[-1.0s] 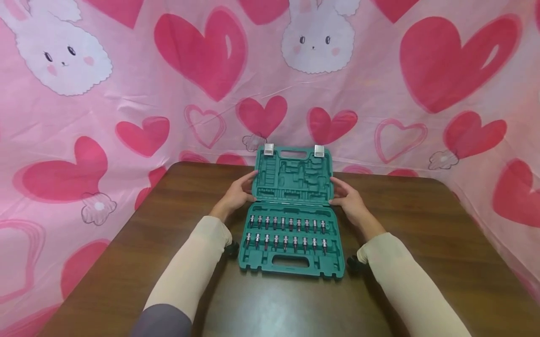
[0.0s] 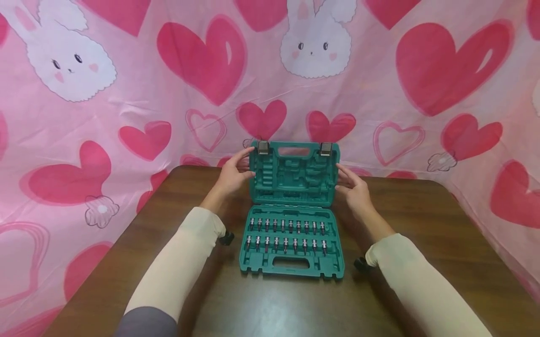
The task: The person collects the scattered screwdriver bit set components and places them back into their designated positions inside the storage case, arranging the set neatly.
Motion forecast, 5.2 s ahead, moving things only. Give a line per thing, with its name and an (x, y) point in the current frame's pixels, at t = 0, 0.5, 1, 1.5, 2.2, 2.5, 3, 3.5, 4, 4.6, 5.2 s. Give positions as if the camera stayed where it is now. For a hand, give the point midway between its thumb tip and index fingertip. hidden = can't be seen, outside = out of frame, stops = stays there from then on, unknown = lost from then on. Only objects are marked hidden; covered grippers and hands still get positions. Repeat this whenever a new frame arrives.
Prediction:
green plastic screwdriver bit case: (294, 209) (294, 209) (293, 211) (293, 213) (293, 215) stops
left hand: (253, 160) (252, 152) (252, 153) (252, 156) (251, 163) (251, 165) (251, 169) (252, 176) (252, 182) (252, 191) (253, 200)
right hand: (338, 173) (342, 167) (341, 165) (342, 164) (343, 164) (341, 166) (340, 171) (340, 176) (340, 184) (336, 195) (334, 201)

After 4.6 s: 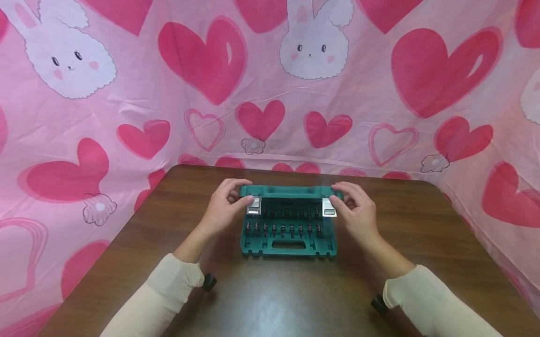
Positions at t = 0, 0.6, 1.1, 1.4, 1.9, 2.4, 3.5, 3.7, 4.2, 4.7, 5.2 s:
left hand: (251, 190) (252, 198) (254, 209) (254, 212) (254, 219) (255, 226) (254, 224) (254, 225) (255, 232) stops
right hand: (333, 193) (331, 200) (330, 211) (329, 214) (329, 220) (328, 229) (327, 228) (327, 229) (328, 237) stops

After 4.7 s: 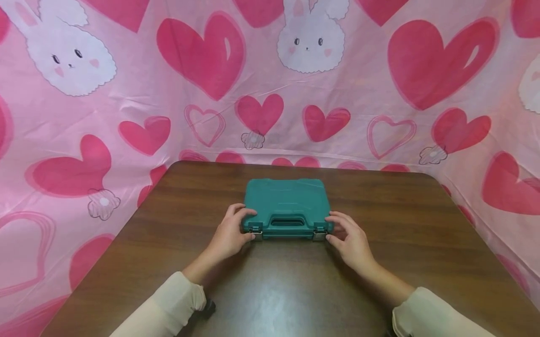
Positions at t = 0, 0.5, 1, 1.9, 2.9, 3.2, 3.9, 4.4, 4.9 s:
right hand: (327, 230) (329, 231) (328, 232) (327, 230) (317, 225) (317, 225) stops

